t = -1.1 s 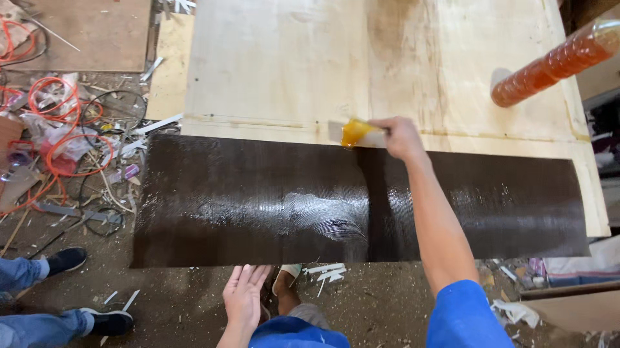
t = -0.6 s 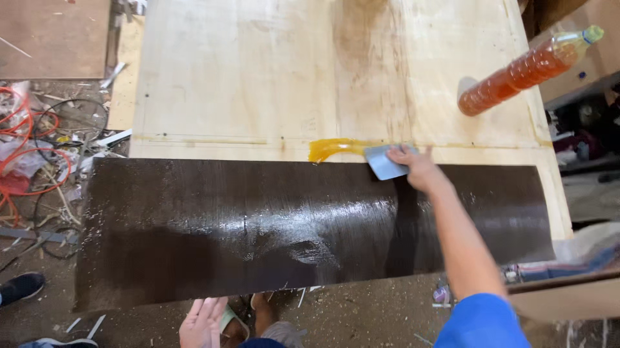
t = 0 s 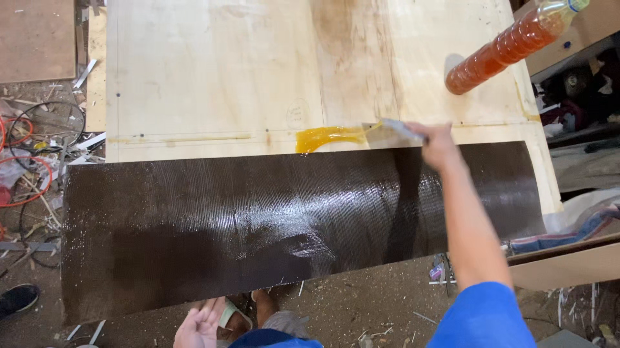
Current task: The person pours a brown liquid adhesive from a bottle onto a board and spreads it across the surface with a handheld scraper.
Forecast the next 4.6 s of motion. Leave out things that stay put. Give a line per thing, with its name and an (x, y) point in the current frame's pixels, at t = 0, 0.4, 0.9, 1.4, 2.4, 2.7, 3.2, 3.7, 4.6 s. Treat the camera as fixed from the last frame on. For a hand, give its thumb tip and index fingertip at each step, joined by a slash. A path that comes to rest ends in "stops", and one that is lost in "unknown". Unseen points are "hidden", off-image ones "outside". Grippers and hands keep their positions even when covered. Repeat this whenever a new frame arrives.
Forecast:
flat gray-blue scraper: (401, 130) (427, 137) (293, 178) (308, 225) (311, 208) (321, 266) (315, 323) (272, 232) (241, 307)
left hand: (202, 316)/(197, 309) (204, 320)/(202, 313) (201, 315)/(205, 303) (205, 313)/(213, 287) (206, 301)/(209, 295) (204, 305)/(207, 299) (202, 306)/(212, 292) (203, 295)/(214, 286) (164, 306)/(163, 324)
right hand: (431, 145)/(403, 128) (460, 140)/(437, 131) (326, 188)/(304, 173) (327, 232)/(310, 223) (334, 215)/(313, 205) (348, 276)/(323, 259) (341, 332)/(314, 312) (294, 245)/(272, 229) (271, 323)/(245, 301)

